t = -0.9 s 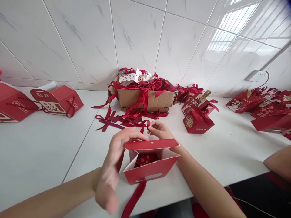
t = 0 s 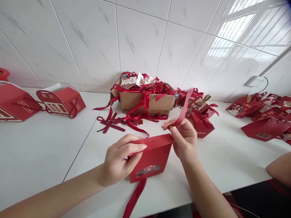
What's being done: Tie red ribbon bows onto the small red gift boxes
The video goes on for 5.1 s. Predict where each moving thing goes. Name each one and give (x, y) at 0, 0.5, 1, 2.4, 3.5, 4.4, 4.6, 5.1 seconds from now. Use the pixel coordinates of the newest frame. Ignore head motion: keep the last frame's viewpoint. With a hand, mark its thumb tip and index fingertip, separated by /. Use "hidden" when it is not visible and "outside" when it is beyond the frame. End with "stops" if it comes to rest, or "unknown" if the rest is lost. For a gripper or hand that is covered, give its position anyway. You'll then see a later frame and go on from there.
red gift box with oval window: (150, 159) (148, 155) (145, 150) (150, 157) (150, 158) (158, 127) stops
dark red handle strap: (184, 111) (202, 118) (185, 109) (163, 123) (143, 123) (159, 123) (155, 125) (156, 127)
left hand: (139, 148)/(148, 151) (138, 143)/(144, 144) (134, 135)/(136, 135) (141, 152)/(143, 144) (142, 151)/(146, 145) (150, 125)/(165, 122) (150, 121)/(160, 123) (158, 121)/(159, 128)
right hand: (172, 127)/(172, 127) (177, 132)/(177, 131) (175, 129)/(177, 129) (155, 148)/(155, 148) (153, 144)/(153, 144) (159, 140)/(159, 142) (159, 141)/(157, 143) (161, 136)/(160, 137)

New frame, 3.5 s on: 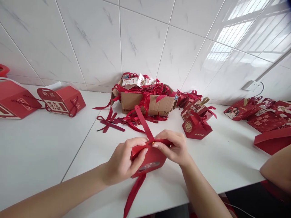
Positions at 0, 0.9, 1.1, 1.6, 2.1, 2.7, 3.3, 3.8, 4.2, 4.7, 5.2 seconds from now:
red gift box with oval window: (150, 158) (164, 128) (163, 127) (164, 127) (162, 129) (160, 130) (158, 134) (159, 139) (157, 138) stops
dark red handle strap: (145, 124) (160, 124) (156, 125) (157, 128) (160, 127) (159, 128) (161, 129) (160, 137) (158, 145) stops
left hand: (143, 151)/(147, 144) (151, 126)/(166, 123) (151, 122)/(161, 123) (159, 122)/(160, 128) (163, 122)/(167, 124) (161, 124)/(163, 128) (162, 126)/(163, 133) (164, 135)/(167, 132) (158, 147)/(161, 129) (160, 148)/(161, 125) (156, 148)/(158, 129)
right hand: (154, 144)/(154, 144) (160, 140)/(160, 142) (159, 141)/(158, 143) (162, 137)/(161, 138) (162, 137)/(161, 137) (163, 136)/(161, 136) (164, 134)/(165, 133) (162, 135)/(167, 128) (158, 141)/(159, 133) (157, 140)/(158, 135) (156, 140)/(157, 136)

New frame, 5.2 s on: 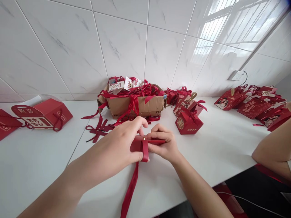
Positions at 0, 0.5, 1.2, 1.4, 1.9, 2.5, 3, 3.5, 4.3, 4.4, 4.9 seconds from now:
red gift box with oval window: (143, 144) (144, 144) (148, 142) (146, 142) (147, 145) (157, 133) (170, 124) (175, 118) (181, 119) stops
dark red handle strap: (145, 151) (146, 148) (147, 131) (147, 125) (149, 123) (170, 112) (182, 107) hidden hidden hidden hidden
long red satin ribbon: (132, 183) (132, 183) (132, 183) (132, 183) (132, 183) (132, 183) (132, 183) (132, 183) (132, 183) (131, 194) (127, 187)
small red box with rounded flaps: hidden hidden hidden hidden hidden hidden hidden (6, 154) (6, 154) (6, 154) (31, 141)
left hand: (143, 153)/(144, 133) (143, 149)/(146, 138) (147, 136)/(151, 132) (151, 129)/(151, 130) (156, 126)/(153, 126) (141, 114)/(141, 118) (141, 127)/(142, 126) (145, 131)/(146, 132) (120, 156)/(121, 149) (77, 137)/(48, 125) (49, 140)/outside
right hand: (144, 145)/(144, 140) (145, 142)/(144, 140) (147, 135)/(148, 135) (147, 134)/(148, 132) (149, 134)/(149, 131) (166, 118)/(168, 117) (180, 113)/(181, 112) (175, 118)/(184, 110) (148, 138)/(139, 139) (143, 158)/(133, 168) (127, 176)/(131, 174)

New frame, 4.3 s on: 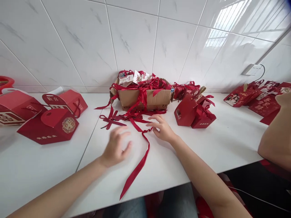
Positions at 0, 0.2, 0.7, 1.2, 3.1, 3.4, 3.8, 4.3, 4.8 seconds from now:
long red satin ribbon: (143, 159) (144, 160) (139, 152) (173, 130) (163, 127) (163, 127) (162, 127) (162, 127) (162, 135)
small red box with rounded flaps: (50, 127) (50, 127) (59, 123) (98, 120) (142, 135) stops
red double-happiness box with cord handles: (66, 102) (66, 102) (66, 102) (66, 102) hidden hidden (80, 104) (106, 109) (106, 109)
red double-happiness box with cord handles: (18, 109) (18, 109) (18, 109) (18, 109) hidden hidden (58, 108) (87, 110) (82, 111)
left hand: (130, 140)/(131, 134) (94, 122)/(73, 110) (71, 124)/(28, 117) (105, 125)/(82, 108) unknown
right hand: (155, 128)/(146, 128) (150, 144)/(141, 151) (137, 156)/(140, 155) (174, 108)/(175, 114) (157, 117)/(164, 122) (156, 117)/(163, 122) (156, 117)/(163, 122) (156, 117)/(163, 122) (157, 126)/(161, 126)

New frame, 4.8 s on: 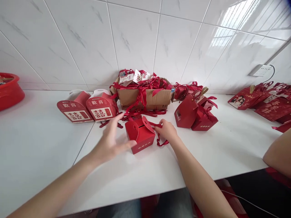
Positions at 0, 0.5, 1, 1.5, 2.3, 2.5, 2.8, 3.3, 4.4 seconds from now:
long red satin ribbon: (160, 136) (157, 126) (155, 123) (161, 125) (156, 130) (155, 131) (155, 132) (157, 133) (155, 136)
small red box with rounded flaps: (140, 135) (138, 143) (139, 142) (140, 142) (136, 140) (137, 142) (137, 142) (137, 143) (137, 144)
left hand: (133, 135)/(124, 112) (133, 152)/(130, 121) (136, 156)/(127, 121) (136, 156)/(127, 122) (131, 151)/(130, 123) (132, 153)/(131, 124) (132, 154)/(132, 125) (133, 156)/(133, 126) (132, 158)/(133, 127)
right hand: (155, 126)/(160, 127) (155, 127)/(155, 122) (159, 122)/(154, 120) (163, 113)/(163, 112) (156, 130)/(155, 135) (155, 131)/(154, 136) (155, 132)/(154, 137) (154, 134)/(148, 136) (150, 137)/(147, 135)

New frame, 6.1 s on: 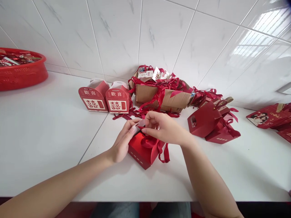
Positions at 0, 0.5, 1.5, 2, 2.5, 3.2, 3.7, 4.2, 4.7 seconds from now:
long red satin ribbon: (157, 145) (157, 144) (162, 151) (166, 152) (139, 127) (141, 122) (175, 113) (189, 101) (191, 97)
small red box with rounded flaps: (145, 150) (145, 150) (145, 148) (147, 147) (145, 146) (154, 141) (171, 140) (181, 139) (182, 139)
left hand: (135, 127)/(138, 131) (136, 133)/(141, 133) (120, 107)/(127, 100) (144, 131)/(141, 134) (131, 115)/(128, 120) (126, 107)/(124, 112) (181, 94)/(175, 94) (180, 71)/(183, 73) (186, 74)/(203, 65)
right hand: (145, 130)/(148, 128) (141, 131)/(147, 128) (154, 139)/(155, 132) (156, 139)/(168, 138) (163, 154)/(169, 154) (186, 136)/(187, 137) (196, 110)/(193, 106) (217, 109)/(203, 108) (211, 99)/(202, 99)

